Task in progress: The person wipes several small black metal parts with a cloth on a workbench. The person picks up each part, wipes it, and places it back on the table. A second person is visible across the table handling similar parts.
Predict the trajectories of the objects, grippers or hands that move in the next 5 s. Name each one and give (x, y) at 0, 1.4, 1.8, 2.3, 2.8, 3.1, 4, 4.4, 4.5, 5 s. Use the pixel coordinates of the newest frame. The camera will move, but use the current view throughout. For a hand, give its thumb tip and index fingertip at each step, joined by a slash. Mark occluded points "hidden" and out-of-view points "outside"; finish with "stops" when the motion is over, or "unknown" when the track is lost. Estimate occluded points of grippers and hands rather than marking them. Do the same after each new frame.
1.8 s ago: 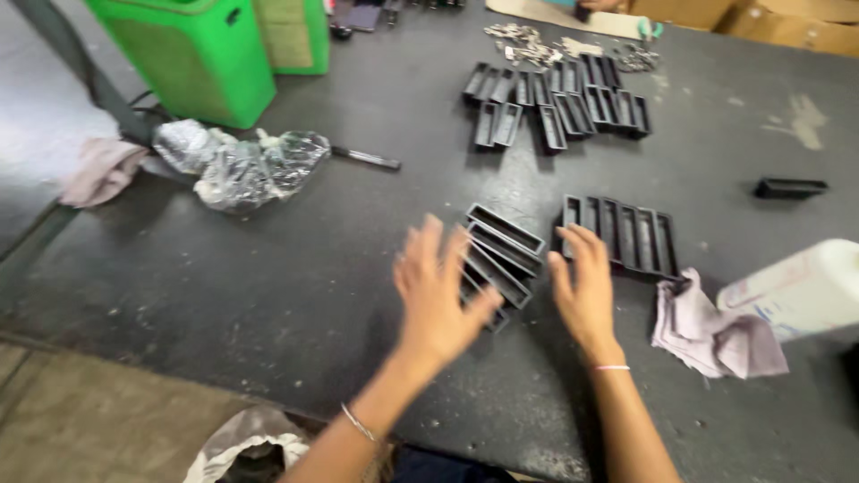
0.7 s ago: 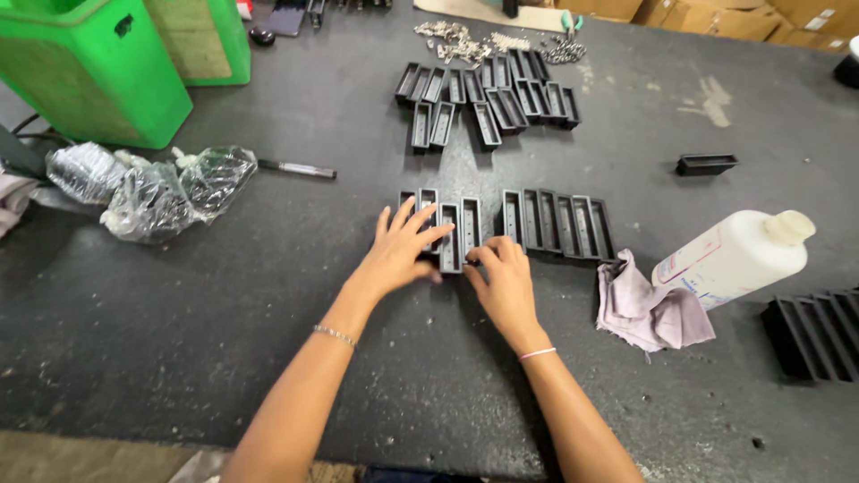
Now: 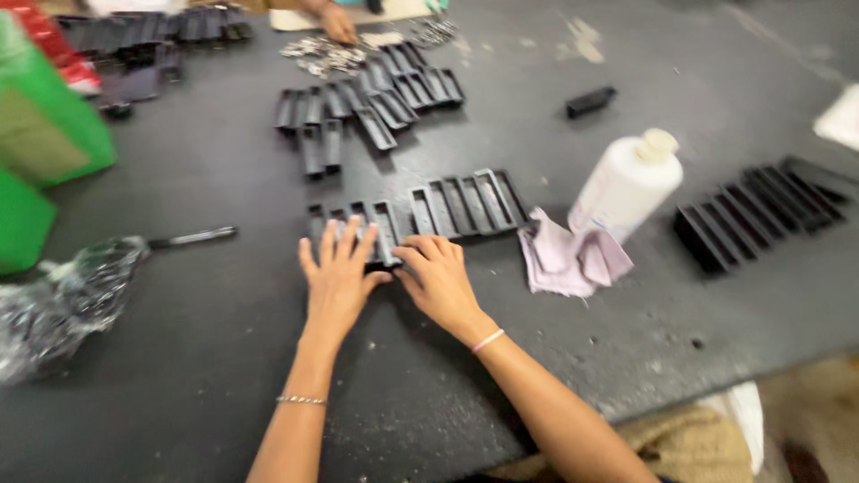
light purple cloth: (569, 260) (470, 280) (436, 271) (419, 220) (711, 107) (675, 123) (681, 108) (695, 152) (698, 163) (714, 217)
white plastic bottle: (625, 188) (625, 188) (625, 188) (625, 188) (625, 188) (627, 194) (641, 183) (713, 94) (777, 60) (809, 116)
left hand: (385, 277)/(370, 229) (425, 247)/(450, 237) (425, 251)/(428, 221) (398, 238)/(437, 224) (432, 255)/(473, 248) (443, 250)/(480, 244) (490, 245)/(506, 250) (489, 256)/(501, 258) (480, 263)/(495, 263) (461, 266)/(481, 268)
right hand: (400, 274)/(396, 253) (501, 218)/(497, 209) (453, 247)/(445, 231) (429, 260)/(412, 226) (705, 131)/(710, 89) (679, 139)/(680, 124) (658, 114)/(690, 112) (833, 16)/(796, 39) outside/(809, 63) (771, 165)/(724, 165)

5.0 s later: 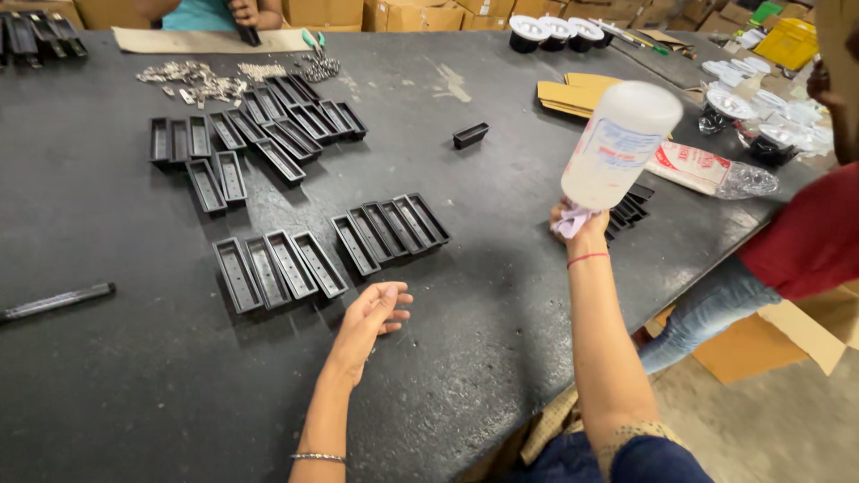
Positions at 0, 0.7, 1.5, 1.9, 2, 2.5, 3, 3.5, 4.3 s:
light purple cloth: (573, 221) (513, 237) (423, 259) (366, 293) (364, 290) (346, 289) (367, 279) (372, 301) (404, 235)
white plastic bottle: (620, 145) (540, 135) (504, 189) stops
left hand: (390, 289)/(405, 289) (395, 292)/(407, 292) (368, 269)/(358, 261) (334, 268)/(331, 278) (328, 268)/(324, 277) (323, 270)/(318, 259) (342, 272)/(345, 259) (340, 270)/(349, 260) (263, 316)/(241, 294)
right hand: (602, 180)/(574, 181) (598, 77)/(597, 89) (434, 197)/(391, 218) (415, 223)/(371, 250) (403, 241)/(372, 253) (380, 284)/(365, 271) (386, 266)/(383, 256) (384, 260)/(361, 243) (427, 222)/(412, 212)

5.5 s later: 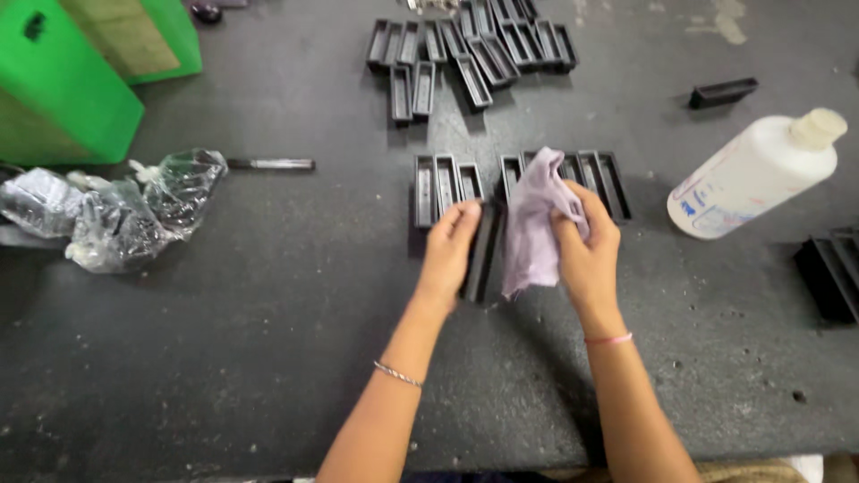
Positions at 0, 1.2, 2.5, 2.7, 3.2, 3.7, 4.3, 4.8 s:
light purple cloth: (538, 221) (496, 281) (522, 223) (522, 220) (504, 225) (484, 229) (433, 273) (431, 273)
black rectangular metal part: (482, 251) (428, 230) (438, 238) (468, 253) (484, 273) (475, 273) (410, 216) (403, 217)
left hand: (468, 209)/(483, 210) (408, 187)/(426, 187) (418, 193)/(437, 189) (457, 211)/(471, 208) (482, 221)/(487, 216) (463, 213)/(468, 206) (377, 188)/(392, 182) (365, 195)/(382, 191)
right hand: (554, 212)/(555, 187) (524, 271)/(496, 254) (531, 220)/(535, 203) (530, 232)/(536, 206) (517, 236)/(523, 217) (498, 253)/(492, 231) (460, 293)/(435, 273) (453, 284)/(441, 265)

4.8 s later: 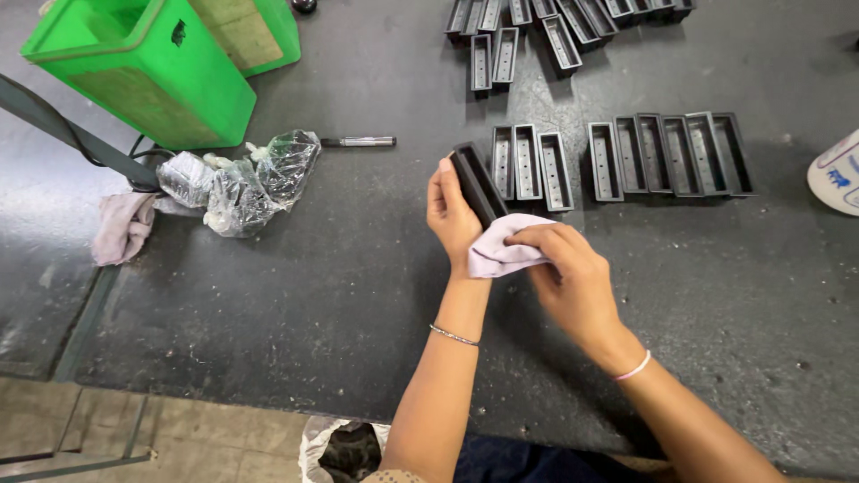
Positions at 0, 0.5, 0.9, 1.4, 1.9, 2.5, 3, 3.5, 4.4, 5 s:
light purple cloth: (506, 247) (547, 236) (602, 198) (590, 209) (621, 183) (597, 186) (590, 192) (505, 257) (495, 245) (620, 188)
black rectangular metal part: (479, 190) (459, 197) (537, 229) (529, 230) (529, 226) (550, 240) (547, 240) (483, 196) (467, 189) (486, 197)
left hand: (443, 169)/(459, 165) (425, 171)/(442, 169) (535, 177)/(559, 165) (535, 179)/(564, 174) (525, 176)/(547, 183) (548, 194)/(555, 192) (542, 190)/(550, 188) (452, 159)/(469, 153) (428, 165)/(450, 157) (454, 156)/(487, 161)
right hand: (529, 259)/(517, 238) (563, 224)/(558, 211) (626, 186)/(611, 184) (614, 189)/(584, 183) (624, 188)/(624, 174) (596, 197)/(606, 184) (593, 202)/(601, 187) (540, 266)/(523, 246) (514, 259)/(516, 240) (623, 182)/(627, 175)

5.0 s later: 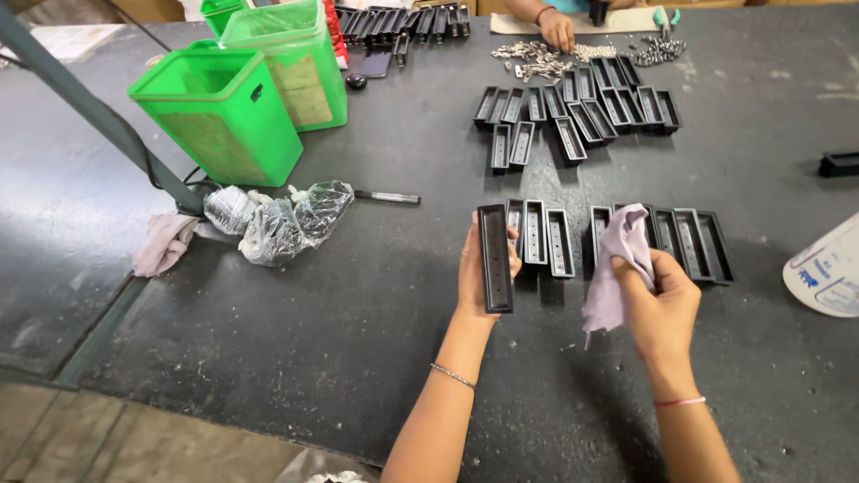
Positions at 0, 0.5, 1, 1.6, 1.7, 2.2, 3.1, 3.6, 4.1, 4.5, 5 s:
light purple cloth: (617, 266) (617, 272) (622, 276) (621, 275) (619, 276) (591, 289) (578, 298) (560, 315) (559, 370) (557, 378) (560, 381)
black rectangular metal part: (495, 259) (504, 257) (496, 250) (503, 257) (506, 258) (504, 256) (494, 258) (497, 258) (511, 272) (506, 273) (503, 272)
left hand: (471, 219)/(499, 228) (478, 215)/(502, 222) (466, 217)/(485, 215) (480, 213)/(504, 219) (485, 214)/(507, 220) (477, 215)/(495, 218) (471, 218)/(488, 222) (468, 218)/(485, 223) (499, 226)/(512, 230) (496, 227)/(509, 235) (494, 227)/(508, 236)
right hand: (620, 260)/(623, 255) (623, 259)/(625, 255) (626, 258)/(628, 255) (623, 259)/(625, 257) (622, 260)/(623, 256) (593, 274)/(617, 260) (580, 286)/(587, 280) (562, 297)/(564, 287) (538, 339)/(518, 267) (532, 341)/(505, 275) (534, 341)/(503, 276)

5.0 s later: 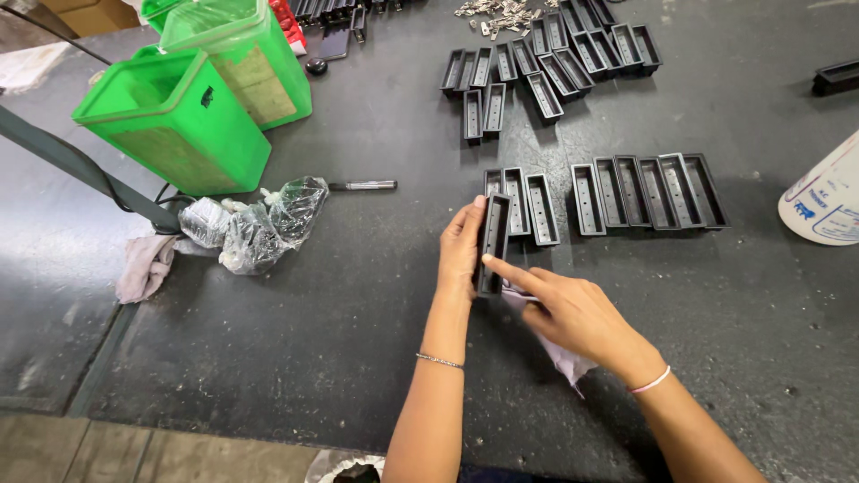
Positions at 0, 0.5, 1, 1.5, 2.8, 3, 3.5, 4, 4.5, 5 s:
light purple cloth: (558, 349) (554, 354) (554, 344) (551, 339) (563, 327) (561, 328) (546, 292) (556, 231) (553, 227) (484, 333)
black rectangular metal part: (493, 246) (479, 241) (490, 250) (472, 230) (461, 223) (462, 225) (472, 229) (531, 272) (539, 278) (484, 234)
left hand: (477, 200)/(493, 208) (459, 199)/(472, 204) (478, 203)/(493, 208) (451, 191)/(471, 195) (435, 188)/(459, 191) (435, 188)/(454, 189) (455, 194)/(468, 194) (532, 221)/(542, 212) (540, 228)/(548, 218) (466, 196)/(481, 186)
right hand: (529, 312)/(489, 252) (520, 318)/(480, 260) (527, 305)/(489, 247) (533, 322)/(496, 301) (543, 308)/(508, 282) (541, 309)/(507, 285) (545, 276)/(538, 228) (565, 252)/(559, 223) (567, 252)/(559, 232) (507, 327)/(490, 316)

